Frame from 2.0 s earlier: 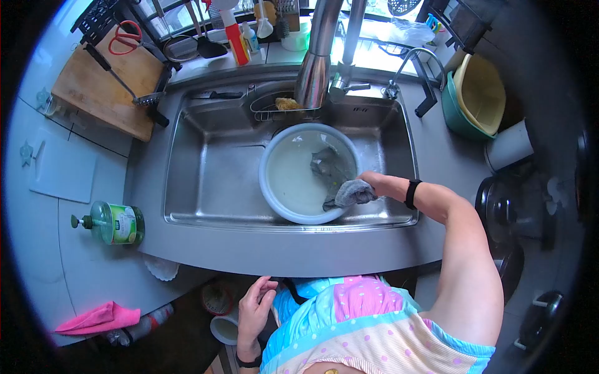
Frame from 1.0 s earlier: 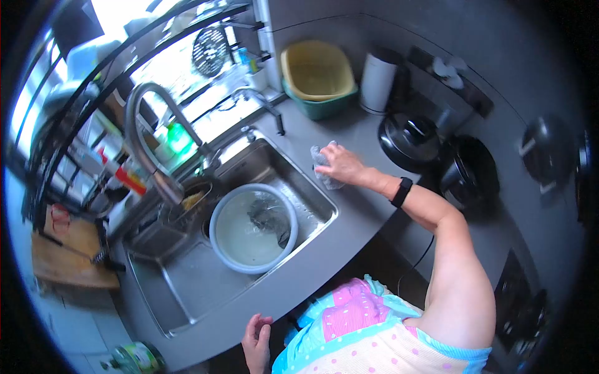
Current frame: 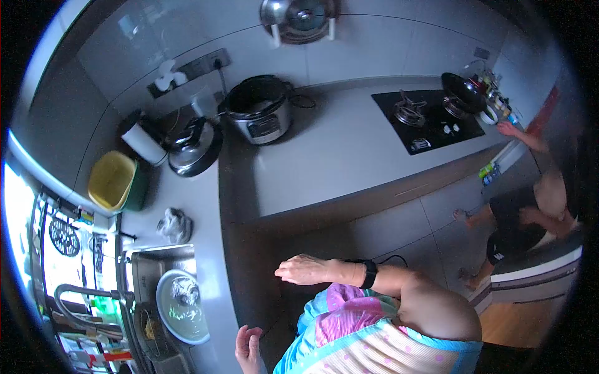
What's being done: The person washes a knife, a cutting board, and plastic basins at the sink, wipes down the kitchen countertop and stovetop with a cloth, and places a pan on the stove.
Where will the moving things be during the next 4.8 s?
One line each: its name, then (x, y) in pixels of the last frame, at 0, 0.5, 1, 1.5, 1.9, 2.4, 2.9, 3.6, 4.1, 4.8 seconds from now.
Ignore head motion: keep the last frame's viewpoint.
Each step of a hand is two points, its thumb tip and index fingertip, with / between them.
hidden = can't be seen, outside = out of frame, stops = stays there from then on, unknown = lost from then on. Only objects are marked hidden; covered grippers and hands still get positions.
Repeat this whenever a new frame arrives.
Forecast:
grey wiping cloth: (174, 225) (174, 225) (174, 225) (175, 226) (162, 243) (226, 195) (329, 158) (375, 126) (334, 100) (321, 135)
left hand: (255, 338)/(248, 329) (371, 257)/(362, 250) (331, 249)/(321, 240) (180, 231)/(163, 225) (166, 241)/(161, 244) (212, 180)/(220, 182) (334, 147)/(332, 143) (330, 166)/(327, 166) (326, 181)/(321, 182) (328, 173)/(322, 172)
right hand: (284, 279)/(283, 274) (401, 227)/(399, 222) (391, 224)/(386, 219) (339, 216)/(334, 211) (307, 220)/(303, 214) (258, 169)/(254, 163) (340, 141)/(332, 142) (369, 124)/(374, 116) (327, 98)/(328, 92) (325, 119)/(323, 116)

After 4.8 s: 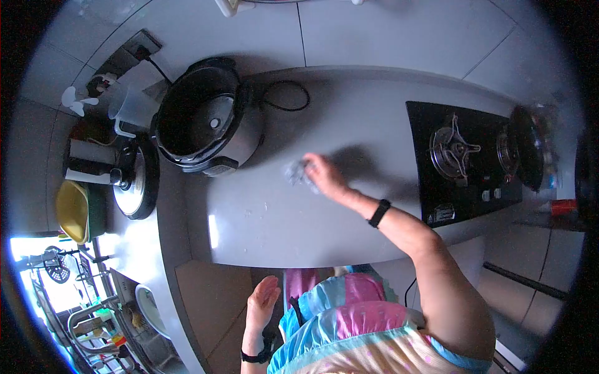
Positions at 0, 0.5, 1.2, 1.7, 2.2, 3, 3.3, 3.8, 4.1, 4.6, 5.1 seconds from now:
grey wiping cloth: (302, 174) (306, 136) (283, 126) (226, 209) (204, 253) (350, 254) (393, 219) (410, 197) (407, 242) (378, 281) (454, 274)
left hand: (278, 291)/(273, 280) (275, 291)/(269, 281) (271, 290)/(264, 280) (248, 298)/(243, 287) (240, 313)/(234, 302) (269, 315)/(265, 303) (282, 311)/(278, 299) (308, 309)/(308, 296) (308, 314)/(310, 301) (329, 282)/(328, 267) (414, 247)/(418, 251)
right hand: (307, 170)/(307, 160) (306, 136)/(303, 133) (284, 125)/(284, 119) (245, 215)/(241, 206) (232, 265)/(225, 253) (348, 254)/(353, 251) (385, 216)/(392, 213) (395, 189)/(402, 186) (390, 229)/(397, 228) (378, 245)/(368, 245) (432, 243)/(425, 241)

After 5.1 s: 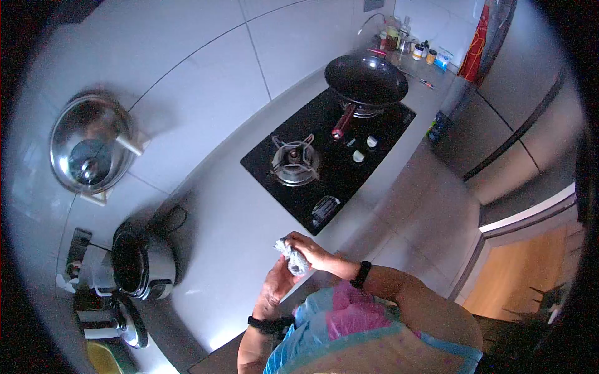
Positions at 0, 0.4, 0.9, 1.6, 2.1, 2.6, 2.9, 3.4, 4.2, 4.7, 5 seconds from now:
grey wiping cloth: (293, 256) (300, 244) (318, 227) (409, 145) (412, 109) (397, 128) (426, 112) (402, 145) (354, 127) (321, 124) (323, 131)
left hand: (282, 255)/(297, 254) (288, 236)/(299, 238) (318, 229)/(315, 222) (406, 150)/(397, 147) (378, 177)/(371, 179) (380, 178)/(373, 178) (374, 188)/(367, 188) (369, 194)/(362, 192) (353, 228)/(345, 226) (349, 234)/(342, 231) (329, 161)/(321, 153)
right hand: (288, 242)/(285, 245) (304, 248)/(294, 236) (327, 236)/(318, 221) (412, 152)/(407, 144) (392, 98)/(392, 93) (398, 133)/(396, 126) (420, 113)/(423, 112) (404, 155)/(403, 141) (353, 130)/(352, 124) (324, 125)/(321, 123) (329, 149)/(329, 148)

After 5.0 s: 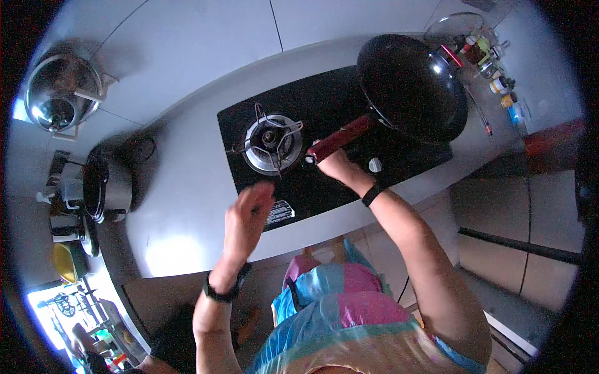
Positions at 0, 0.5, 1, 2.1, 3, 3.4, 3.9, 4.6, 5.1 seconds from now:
grey wiping cloth: (325, 120) (320, 142) (314, 165) hidden (310, 170) (293, 189) (238, 186) (282, 197) (294, 183)
left hand: (272, 203)/(268, 187) (356, 128)/(348, 122) (348, 124)/(350, 115) (350, 140)/(348, 140) (291, 215)/(300, 215) (255, 253)/(263, 250) (221, 279)/(228, 275) stops
right hand: (314, 152)/(316, 150) (314, 163)/(306, 151) (317, 164)/(316, 160) (326, 160)/(327, 150) (312, 170)/(313, 166) (300, 198)/(292, 189) (243, 187)/(239, 181) (288, 206)/(283, 193) (300, 186)/(297, 179)

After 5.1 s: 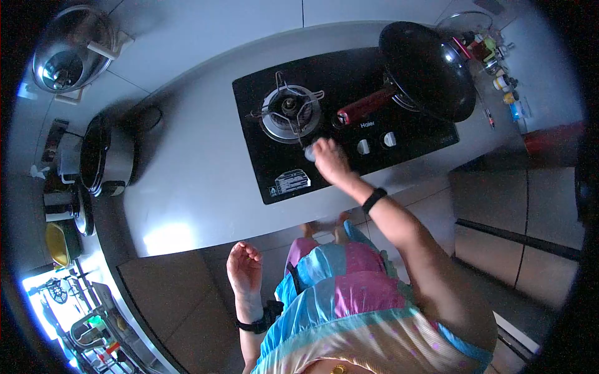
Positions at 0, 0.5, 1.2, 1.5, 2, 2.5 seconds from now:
grey wiping cloth: (313, 151) (370, 133) (326, 141) (376, 112) (415, 145) (425, 140)
left hand: (233, 249)/(243, 247) (246, 252)/(255, 248) (266, 232)/(276, 231) (284, 226)/(295, 225) (342, 203)/(349, 202) (387, 173)/(392, 176)
right hand: (318, 155)/(316, 148) (373, 137)/(370, 136) (328, 140)/(329, 140) (379, 115)/(375, 110) (418, 156)/(418, 147) (427, 151)/(428, 142)

